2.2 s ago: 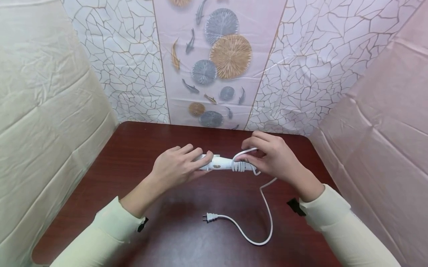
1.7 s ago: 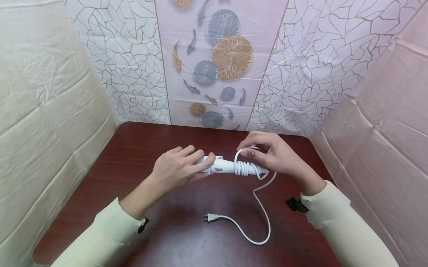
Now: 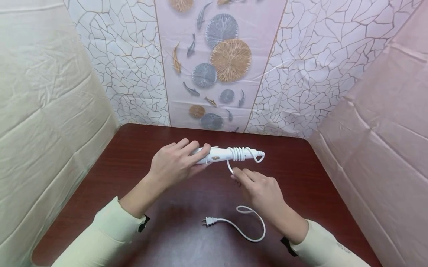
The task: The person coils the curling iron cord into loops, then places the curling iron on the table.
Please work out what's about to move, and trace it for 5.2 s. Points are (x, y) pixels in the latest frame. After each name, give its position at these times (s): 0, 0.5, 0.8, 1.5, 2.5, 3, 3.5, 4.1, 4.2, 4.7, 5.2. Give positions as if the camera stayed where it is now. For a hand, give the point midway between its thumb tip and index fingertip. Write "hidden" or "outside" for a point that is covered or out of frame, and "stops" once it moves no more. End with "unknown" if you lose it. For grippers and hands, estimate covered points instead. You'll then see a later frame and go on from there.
white curling iron with cord: (219, 154) (214, 148) (211, 146) (216, 154) (221, 165) (222, 167) (222, 161) (218, 155) (218, 155) (214, 155) (213, 158)
left hand: (212, 153) (206, 147) (204, 147) (210, 153) (214, 161) (215, 161) (214, 158) (212, 155) (212, 155) (209, 154) (208, 156)
right hand: (237, 173) (239, 178) (237, 180) (240, 169) (248, 147) (243, 153) (243, 163) (231, 169) (231, 171) (238, 185) (234, 181)

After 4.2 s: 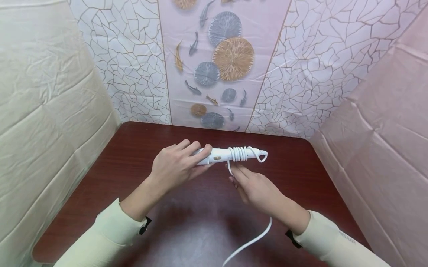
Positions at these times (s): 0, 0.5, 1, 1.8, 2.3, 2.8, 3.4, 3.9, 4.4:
white curling iron with cord: (220, 155) (216, 154) (215, 158) (216, 163) (220, 171) (225, 178) (224, 167) (222, 161) (220, 157)
left hand: (214, 155) (211, 154) (210, 156) (212, 160) (215, 166) (219, 172) (217, 162) (214, 157) (215, 157)
right hand: (233, 171) (240, 185) (236, 181) (240, 172) (245, 151) (242, 154) (241, 168) (236, 174) (238, 182)

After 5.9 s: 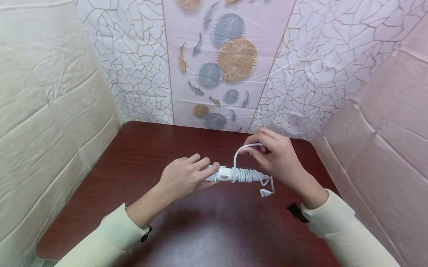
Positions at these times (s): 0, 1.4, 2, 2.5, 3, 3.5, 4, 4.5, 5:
white curling iron with cord: (225, 174) (232, 176) (238, 181) (236, 168) (228, 161) (222, 158) (222, 161) (225, 174) (228, 177)
left hand: (220, 172) (224, 179) (232, 181) (231, 169) (222, 164) (215, 160) (214, 162) (218, 173) (221, 176)
right hand: (248, 149) (261, 148) (254, 159) (247, 177) (242, 183) (239, 179) (247, 164) (248, 160) (243, 167)

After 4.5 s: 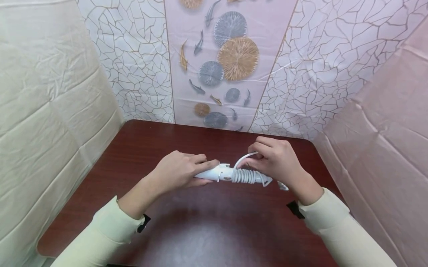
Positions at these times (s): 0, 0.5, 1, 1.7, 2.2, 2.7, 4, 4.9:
white curling iron with cord: (226, 174) (229, 177) (231, 176) (231, 172) (230, 171) (228, 170) (230, 183) (235, 188)
left hand: (218, 173) (222, 176) (223, 174) (224, 171) (225, 169) (222, 169) (225, 182) (227, 184)
right hand: (249, 160) (244, 167) (241, 167) (246, 173) (238, 179) (237, 189) (238, 173) (246, 160)

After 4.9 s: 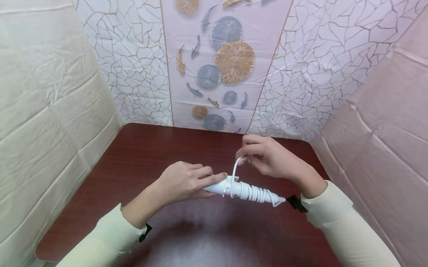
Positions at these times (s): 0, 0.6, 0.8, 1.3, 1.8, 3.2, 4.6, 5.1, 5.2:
white curling iron with cord: (232, 188) (238, 191) (238, 187) (233, 170) (224, 161) (227, 177) (223, 182) stops
left hand: (225, 184) (230, 184) (230, 181) (226, 166) (218, 161) (223, 176) (222, 172) (218, 176) (218, 178)
right hand: (243, 161) (248, 157) (241, 161) (234, 178) (228, 177) (229, 175) (236, 179) (235, 181) (234, 182)

